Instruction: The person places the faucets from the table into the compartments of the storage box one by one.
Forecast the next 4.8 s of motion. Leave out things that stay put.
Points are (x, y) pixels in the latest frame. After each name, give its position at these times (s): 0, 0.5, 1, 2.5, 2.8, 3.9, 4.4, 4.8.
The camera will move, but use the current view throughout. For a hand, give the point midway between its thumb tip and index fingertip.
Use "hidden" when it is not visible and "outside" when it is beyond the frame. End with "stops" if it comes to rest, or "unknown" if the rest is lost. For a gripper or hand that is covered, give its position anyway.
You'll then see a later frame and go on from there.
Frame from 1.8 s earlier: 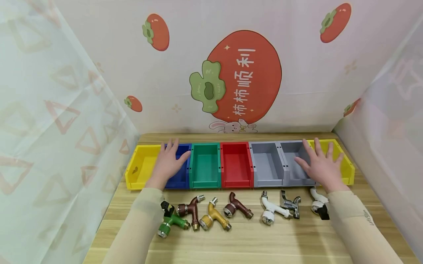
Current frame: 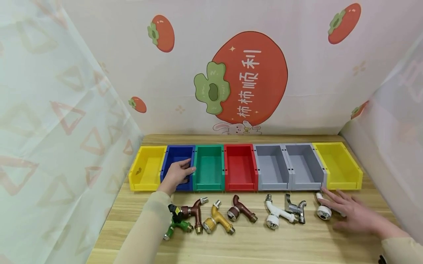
white faucet: (329, 205) (332, 207) (333, 207) (344, 210) (341, 209) (333, 195) (335, 180) (333, 173)
right hand: (323, 213) (330, 217) (333, 212) (341, 215) (341, 218) (334, 204) (334, 190) (329, 184)

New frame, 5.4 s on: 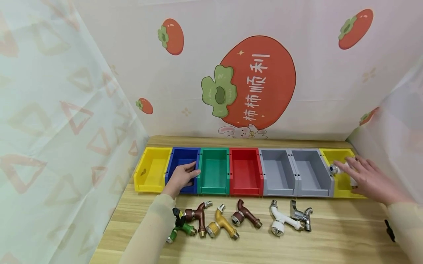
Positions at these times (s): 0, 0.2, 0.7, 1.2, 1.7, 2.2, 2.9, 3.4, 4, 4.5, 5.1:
right hand: (341, 177) (342, 175) (344, 176) (340, 175) (338, 176) (338, 177) (338, 177) (334, 179) (316, 198) (304, 214) (299, 224)

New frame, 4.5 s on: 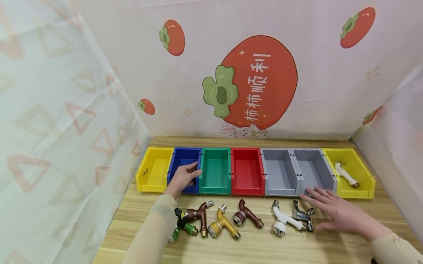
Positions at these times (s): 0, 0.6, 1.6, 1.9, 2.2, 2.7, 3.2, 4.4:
chrome faucet: (304, 216) (304, 215) (304, 215) (306, 210) (310, 199) (316, 184) (317, 181) (312, 179)
right hand: (306, 215) (301, 224) (301, 222) (307, 215) (312, 206) (321, 191) (321, 184) (312, 182)

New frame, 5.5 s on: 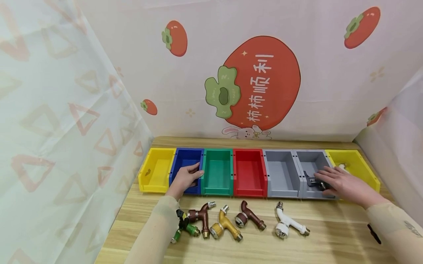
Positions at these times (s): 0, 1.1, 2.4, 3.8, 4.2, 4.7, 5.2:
white faucet: (286, 220) (286, 220) (285, 220) (283, 207) (286, 194) (286, 183) (285, 176)
right hand: (315, 186) (300, 215) (288, 230) (282, 217) (285, 208) (285, 195) (283, 187)

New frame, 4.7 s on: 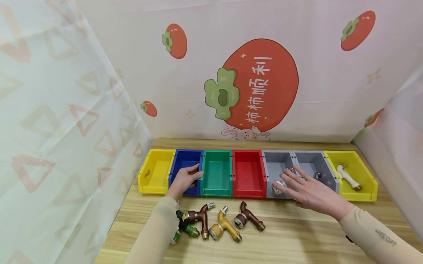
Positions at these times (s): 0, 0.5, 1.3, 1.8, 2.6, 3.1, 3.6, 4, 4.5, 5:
white faucet: (285, 183) (284, 176) stops
right hand: (284, 195) (282, 187) (282, 186) (281, 185) (279, 185) (277, 187) (269, 189) (260, 208) (255, 227) (254, 238)

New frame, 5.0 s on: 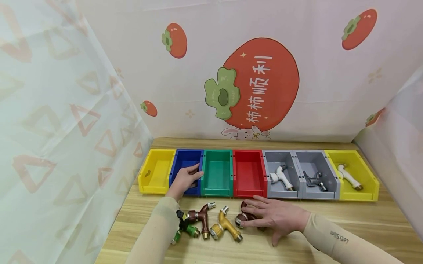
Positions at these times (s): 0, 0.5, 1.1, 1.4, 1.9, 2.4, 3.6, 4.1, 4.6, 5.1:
dark brown faucet: (249, 216) (249, 215) (248, 215) (248, 214) (249, 213) (248, 206) (251, 178) (251, 174) stops
right hand: (255, 238) (249, 234) (247, 231) (246, 230) (245, 229) (244, 219) (248, 191) (246, 189) (246, 185) (245, 184)

